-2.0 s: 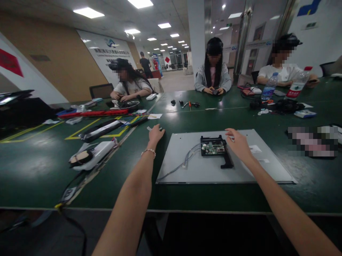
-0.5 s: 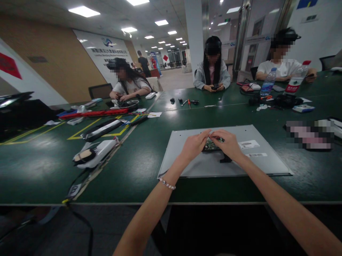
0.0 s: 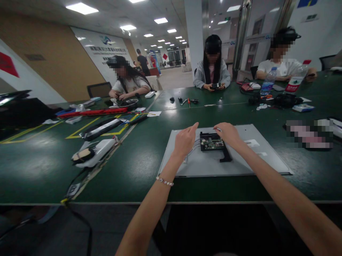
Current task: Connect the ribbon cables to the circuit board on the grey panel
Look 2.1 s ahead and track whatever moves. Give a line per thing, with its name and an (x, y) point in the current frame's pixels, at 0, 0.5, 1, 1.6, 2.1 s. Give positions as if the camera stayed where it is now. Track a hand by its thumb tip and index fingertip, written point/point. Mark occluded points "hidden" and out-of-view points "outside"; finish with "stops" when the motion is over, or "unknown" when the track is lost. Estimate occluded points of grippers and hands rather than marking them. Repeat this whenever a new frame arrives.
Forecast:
small white tape strip: (218, 129) (212, 130) (206, 131) (204, 132) (199, 137)
left hand: (194, 131)/(198, 124) (196, 133)/(199, 125) (198, 134)/(201, 126) (204, 132)/(205, 122) (198, 133)/(200, 134)
right hand: (217, 130)/(213, 130) (217, 133)/(214, 134) (211, 134)/(206, 129) (204, 137)/(204, 136) (202, 142)/(199, 140)

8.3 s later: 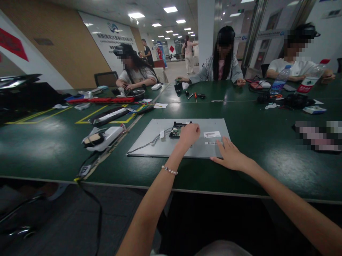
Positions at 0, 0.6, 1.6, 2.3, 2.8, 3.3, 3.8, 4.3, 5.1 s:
grey flat panel: (183, 138) (165, 135) stops
circuit board in black frame: (177, 132) (177, 132) (166, 121) stops
small white tape strip: (162, 134) (162, 134) (162, 134) (161, 116) (161, 102) (164, 115) stops
left hand: (198, 130)/(198, 132) (197, 133)/(197, 134) (170, 122)/(166, 121) (145, 132)/(146, 128) (157, 109)/(160, 106) (156, 117)/(158, 114) (148, 125)/(147, 126) (148, 126)/(149, 129) (149, 126)/(149, 129)
right hand: (211, 158)/(218, 141) (189, 152)/(199, 137) (189, 150)/(197, 137) (190, 150)/(197, 137) (189, 150)/(196, 137) (189, 150)/(196, 137) (192, 151)/(197, 138) (204, 134)/(202, 135) (200, 136)/(198, 138)

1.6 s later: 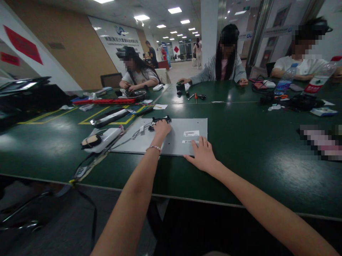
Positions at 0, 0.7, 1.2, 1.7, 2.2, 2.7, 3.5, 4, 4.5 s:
grey flat panel: (164, 136) (163, 136) (163, 136) (163, 136) (163, 136) (163, 136) (163, 136) (164, 137) (171, 139)
small white tape strip: (142, 129) (151, 114) (156, 105) (160, 117) stops
left hand: (168, 124)/(165, 123) (143, 134)/(144, 130) (154, 111)/(158, 108) (154, 119)/(156, 116) (146, 127)/(145, 128) (146, 128)/(147, 131) (146, 128)/(147, 131) (146, 128)/(147, 131) (145, 129)/(141, 129)
right hand: (184, 155)/(194, 141) (186, 155)/(194, 141) (185, 155)/(193, 141) (185, 155)/(193, 141) (188, 155)/(193, 142) (200, 138)/(199, 139) (196, 140)/(195, 142) (192, 150)/(192, 138) (201, 153)/(200, 142)

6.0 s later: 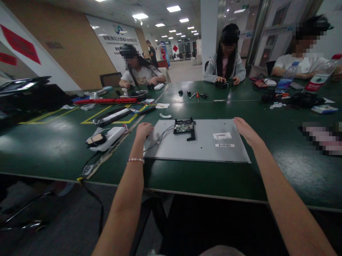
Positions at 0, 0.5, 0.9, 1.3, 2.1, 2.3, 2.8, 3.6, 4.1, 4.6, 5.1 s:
grey flat panel: (196, 140) (209, 142) (210, 142) (224, 146) (231, 147) (233, 147) stops
circuit board in black frame: (184, 127) (184, 127) (184, 127) (184, 127) (184, 127) (184, 127) (184, 127) (218, 132) (222, 134) stops
left hand: (152, 126)/(153, 125) (160, 124)/(159, 124) (162, 124)/(161, 124) (173, 124)/(172, 125) (178, 126)/(178, 128) (179, 126)/(179, 129) (181, 127)/(181, 129) (182, 127)/(181, 130) (181, 126)/(181, 127) stops
right hand: (234, 119)/(234, 118) (244, 121)/(248, 119) (247, 120)/(250, 119) (251, 123)/(257, 121) (251, 129)/(258, 128) (252, 129)/(259, 128) (247, 127)/(252, 123) (220, 135)/(220, 125) (226, 138)/(226, 131) (225, 138)/(227, 130) (226, 140)/(226, 124)

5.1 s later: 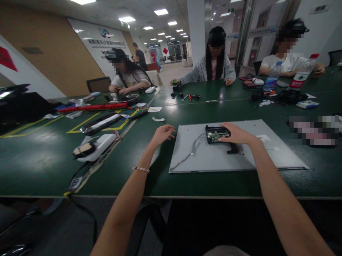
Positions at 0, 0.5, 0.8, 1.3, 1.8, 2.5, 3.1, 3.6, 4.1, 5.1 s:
circuit board in black frame: (219, 135) (219, 136) (219, 136) (219, 136) (219, 134) (220, 132) (216, 124) (214, 121) (214, 124) (222, 129)
left hand: (174, 130)/(175, 129) (174, 132)/(176, 130) (175, 132)/(177, 130) (175, 132)/(178, 131) (184, 128)/(187, 124) (211, 133)/(209, 122) (211, 146)/(212, 125) (211, 147)/(212, 125) (211, 144)/(211, 123) (215, 147)/(213, 125)
right hand: (220, 140)/(219, 125) (221, 141)/(220, 126) (221, 141)/(219, 126) (221, 141)/(219, 126) (222, 142)/(218, 125) (223, 141)/(220, 125) (222, 142)/(220, 125) (224, 141)/(221, 123) (225, 141)/(222, 122) (231, 142)/(225, 124)

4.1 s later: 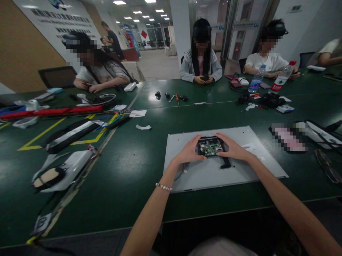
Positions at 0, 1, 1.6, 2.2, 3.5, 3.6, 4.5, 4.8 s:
circuit board in black frame: (211, 147) (217, 150) (218, 152) stops
small white tape strip: (143, 127) (143, 127) (143, 127) (143, 127) (161, 126) (172, 124) (217, 150) (213, 152)
left hand: (205, 158)/(204, 134) (209, 161)/(205, 137) (207, 161)/(206, 137) (207, 163)/(206, 139) (164, 133)/(165, 131) (173, 133)/(175, 131) (211, 158)/(219, 154) (209, 156)/(211, 154)
right hand: (218, 154)/(215, 134) (224, 155)/(217, 136) (224, 156)/(218, 137) (223, 146)/(218, 134) (222, 146)/(218, 133) (223, 144)/(219, 132) (223, 153)/(213, 149) (219, 158)/(213, 153)

